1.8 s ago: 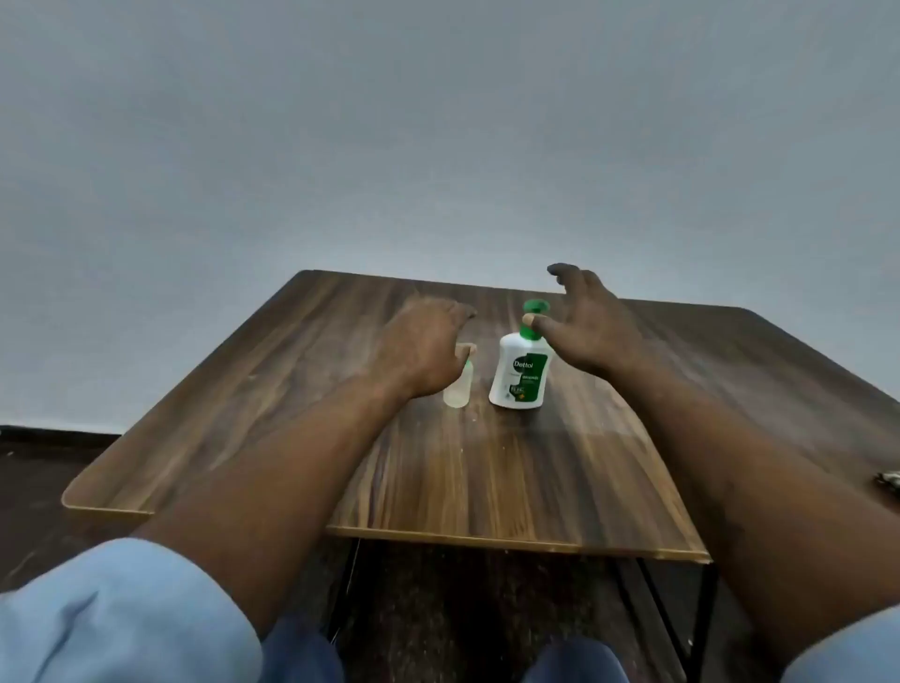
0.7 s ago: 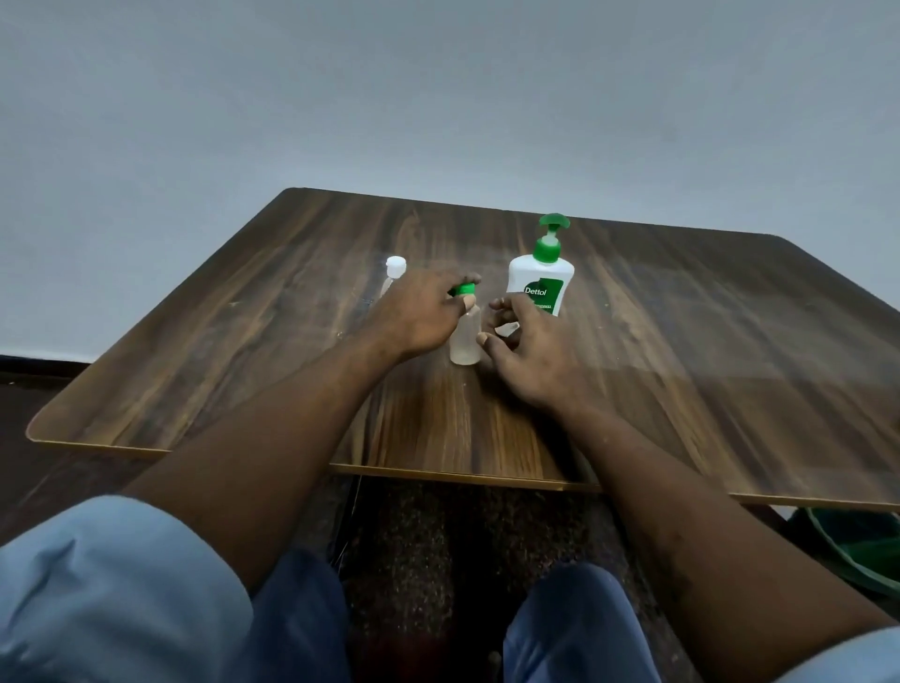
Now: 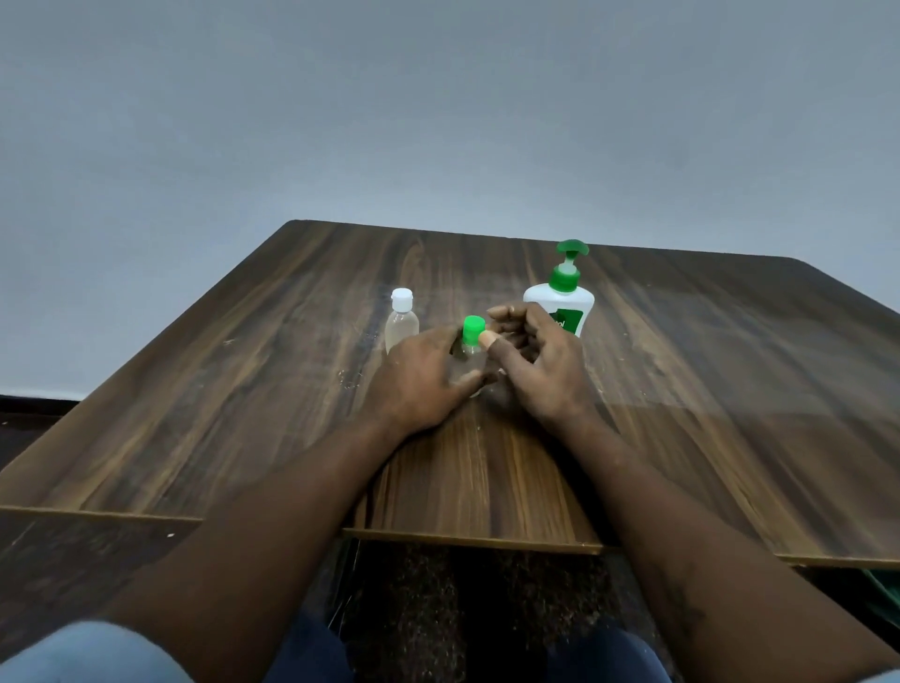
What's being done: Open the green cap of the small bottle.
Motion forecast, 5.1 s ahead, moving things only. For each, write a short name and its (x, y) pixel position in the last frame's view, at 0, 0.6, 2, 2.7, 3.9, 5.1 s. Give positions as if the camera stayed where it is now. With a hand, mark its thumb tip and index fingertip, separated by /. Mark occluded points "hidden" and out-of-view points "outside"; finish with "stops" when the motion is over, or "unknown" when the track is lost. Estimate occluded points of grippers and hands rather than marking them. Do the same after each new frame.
small clear plastic bottle: (471, 366) (464, 357) (465, 362) (467, 365) (464, 364) (433, 332)
left hand: (485, 364)/(470, 335) (479, 364)/(461, 345) (485, 364)/(467, 339) (488, 367)/(466, 341) (487, 368)/(468, 343) (456, 334)/(429, 306)
right hand: (486, 340)/(496, 319) (447, 330)/(472, 311) (466, 332)/(476, 300) (467, 334)/(482, 310) (470, 335)/(483, 309) (463, 350)/(468, 338)

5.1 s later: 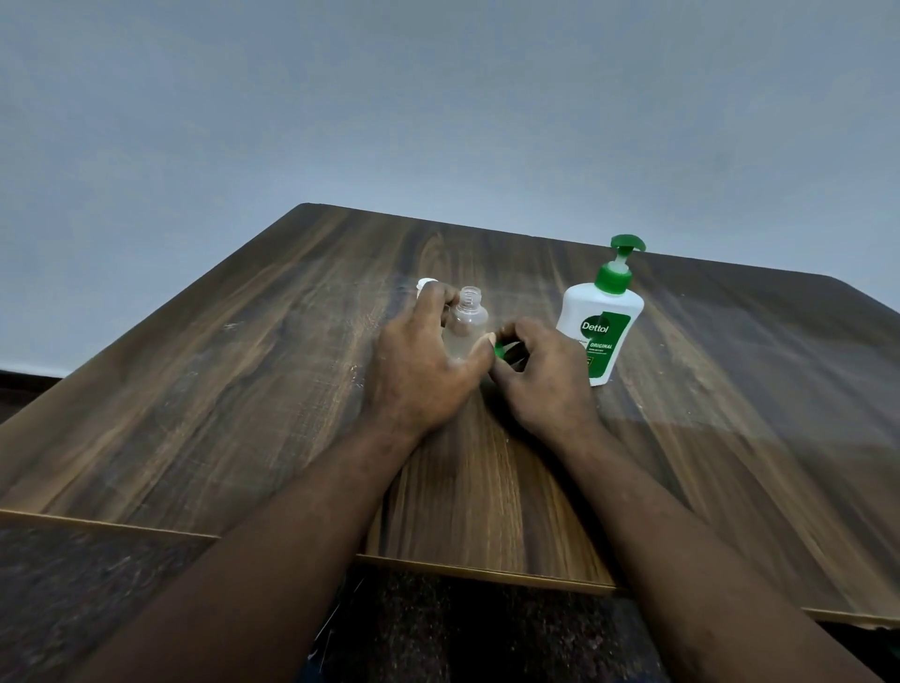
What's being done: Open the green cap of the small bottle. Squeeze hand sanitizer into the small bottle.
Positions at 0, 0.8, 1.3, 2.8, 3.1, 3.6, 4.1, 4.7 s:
small clear plastic bottle: (465, 331) (479, 334) (510, 334) (565, 271) (570, 272) (569, 283) stops
left hand: (489, 335)/(460, 302) (499, 338)/(479, 305) (535, 337)/(509, 304) (570, 269)/(552, 255) (568, 279)/(558, 256) (571, 276)/(558, 272) (563, 273)/(559, 272) (560, 271)/(559, 276)
right hand: (491, 354)/(497, 341) (522, 332)/(529, 330) (600, 289)/(651, 235) (569, 326)/(640, 225) (566, 326)/(639, 225) (568, 315)/(627, 237) (558, 313)/(613, 226) (557, 309)/(610, 230)

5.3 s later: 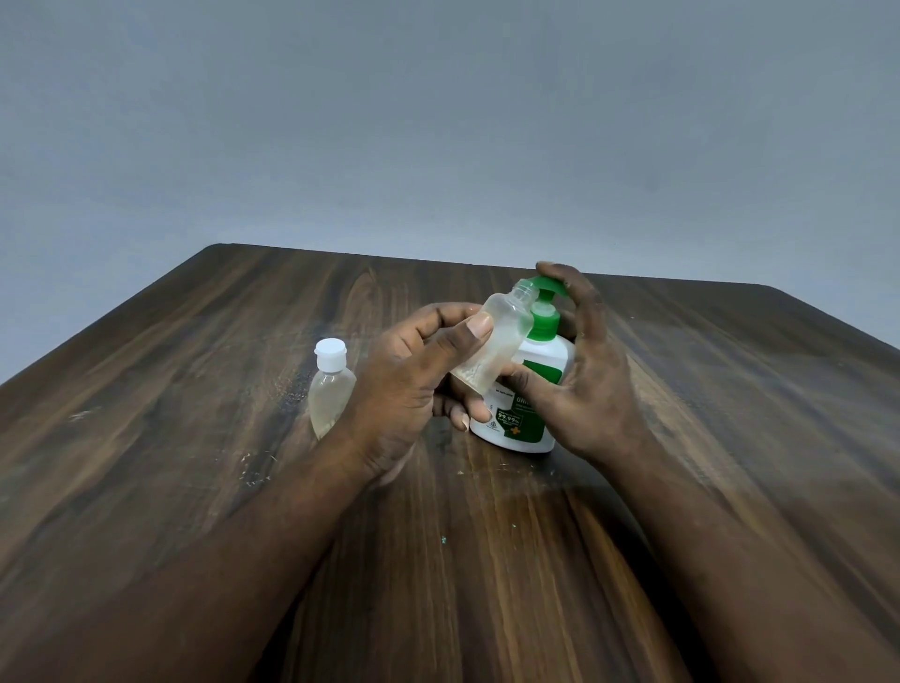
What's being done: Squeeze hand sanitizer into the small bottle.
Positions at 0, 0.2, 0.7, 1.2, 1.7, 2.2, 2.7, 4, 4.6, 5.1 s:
small clear plastic bottle: (495, 337) (495, 343) (490, 346) (493, 342) (495, 333) (482, 328) (477, 316) (485, 335) (486, 317) (496, 333)
left hand: (476, 321)/(487, 318) (476, 322)/(492, 325) (474, 319)/(492, 330) (474, 316)/(491, 325) (477, 311)/(486, 321) (454, 317)/(475, 307) (479, 344)/(481, 280) (453, 310)/(474, 320) (493, 362)/(487, 303) (495, 354)/(483, 320)

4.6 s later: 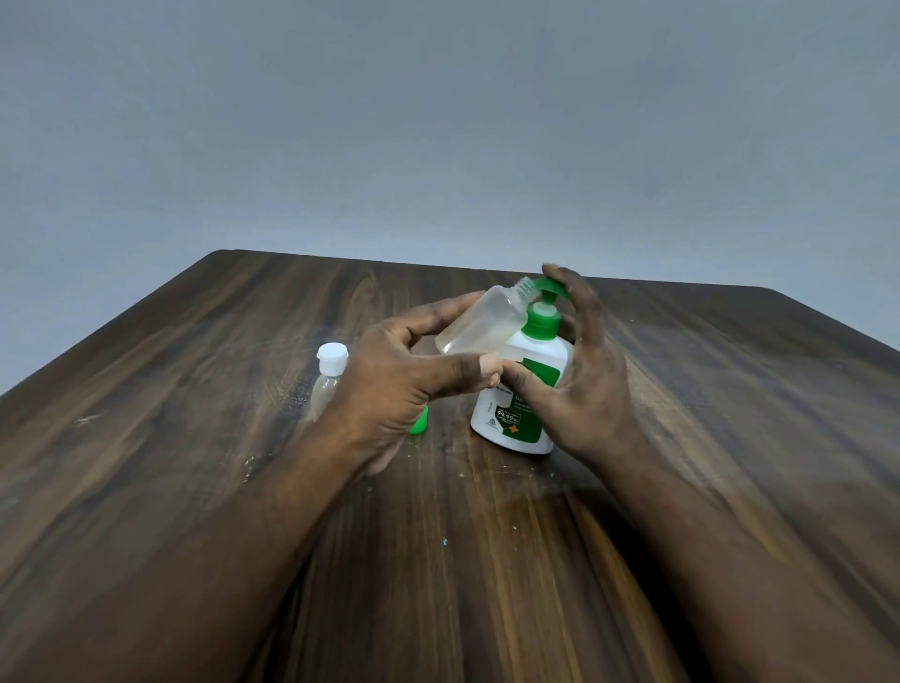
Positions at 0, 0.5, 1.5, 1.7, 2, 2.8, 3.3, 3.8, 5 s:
small clear plastic bottle: (485, 321) (495, 336) (498, 335) (497, 342) (500, 338) (502, 342) stops
left hand: (492, 364)/(486, 307) (494, 357)/(482, 323) (484, 347)/(481, 316) (484, 352)/(483, 323) (484, 349)/(483, 321) (487, 355)/(488, 327) stops
right hand: (491, 360)/(550, 266) (491, 364)/(542, 271) (492, 357)/(546, 270) (491, 360)/(541, 279) (491, 357)/(541, 271) (493, 365)/(541, 269) (494, 362)/(543, 274) stops

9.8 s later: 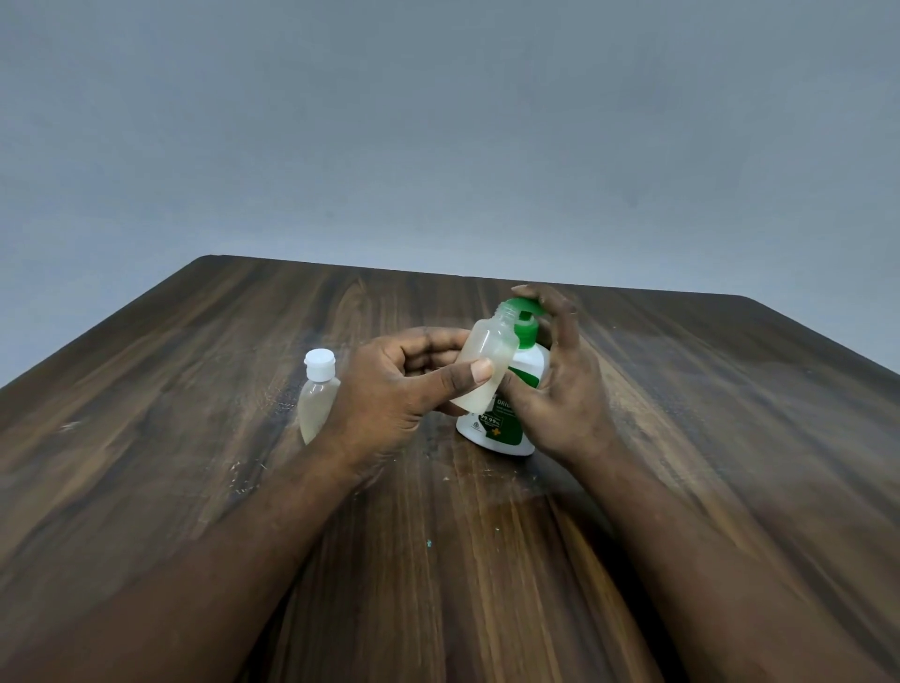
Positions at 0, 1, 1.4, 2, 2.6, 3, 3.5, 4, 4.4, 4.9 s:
right hand: (481, 367)/(520, 291) (484, 366)/(527, 277) (482, 369)/(527, 274) (481, 367)/(529, 273) (483, 367)/(529, 276) (482, 364)/(529, 277) stops

